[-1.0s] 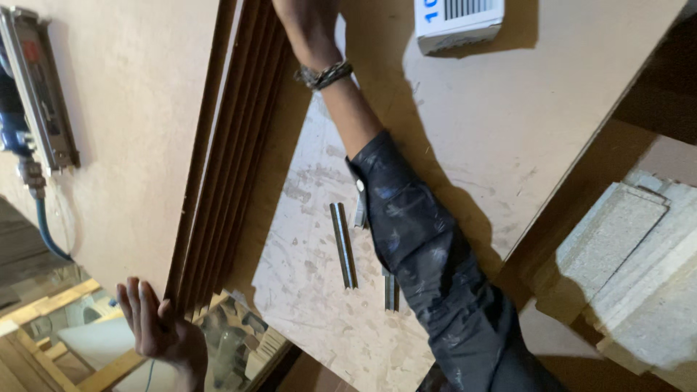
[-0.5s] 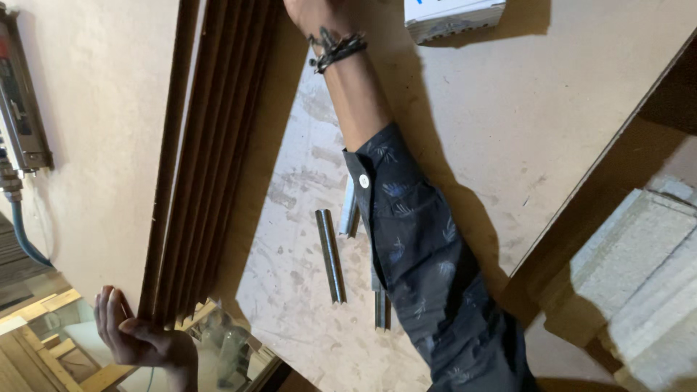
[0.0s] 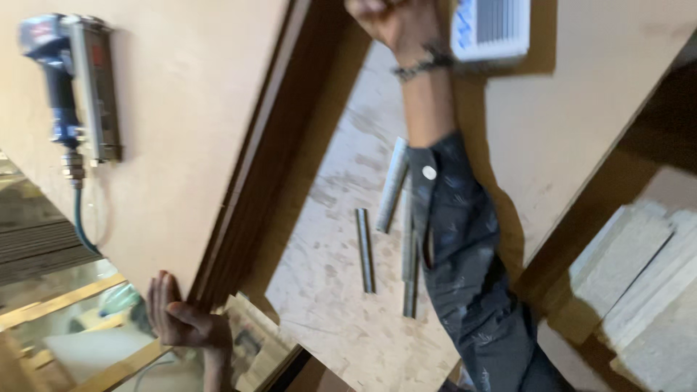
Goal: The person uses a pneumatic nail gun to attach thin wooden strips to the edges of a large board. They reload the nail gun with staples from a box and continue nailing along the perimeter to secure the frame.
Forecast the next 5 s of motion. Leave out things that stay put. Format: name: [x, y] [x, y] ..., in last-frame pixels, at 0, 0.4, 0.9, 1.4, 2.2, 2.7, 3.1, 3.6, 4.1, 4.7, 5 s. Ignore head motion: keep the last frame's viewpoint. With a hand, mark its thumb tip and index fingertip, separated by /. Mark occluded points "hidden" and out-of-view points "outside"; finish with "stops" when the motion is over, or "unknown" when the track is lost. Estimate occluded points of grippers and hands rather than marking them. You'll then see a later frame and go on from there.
blue pneumatic staple gun with air hose: [72, 87] [72, 87] [72, 87] [72, 87] [72, 87] [72, 87] [72, 87] [72, 87] [226, 170] outside outside
left hand: [168, 301]/[169, 277] [202, 296]/[203, 273] [288, 206]/[260, 186] [364, 37]/outside outside [330, 114]/[295, 79] [300, 172]/[271, 133] [150, 140]/[116, 133] [372, 325]/[385, 287] [296, 2]/outside [298, 19]/outside

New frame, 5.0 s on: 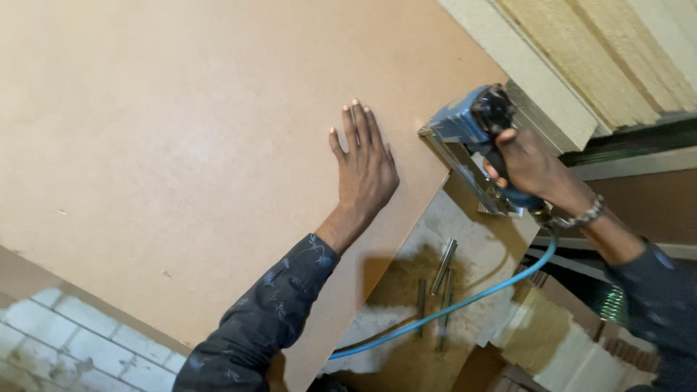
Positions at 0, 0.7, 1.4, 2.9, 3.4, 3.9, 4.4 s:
blue pneumatic staple gun with air hose: [481, 147] [472, 204] [453, 209] [440, 295] [453, 253] [466, 256] [496, 181]
left hand: [387, 145]/[364, 108] [360, 123]/[373, 105] [374, 120]/[389, 125] [383, 80]/[386, 98] unknown
right hand: [493, 131]/[496, 166] [499, 208]/[508, 236] [491, 224]/[480, 243] [498, 327]/[486, 333] [498, 267]/[487, 279] [512, 265]/[507, 281] [535, 177]/[528, 209]

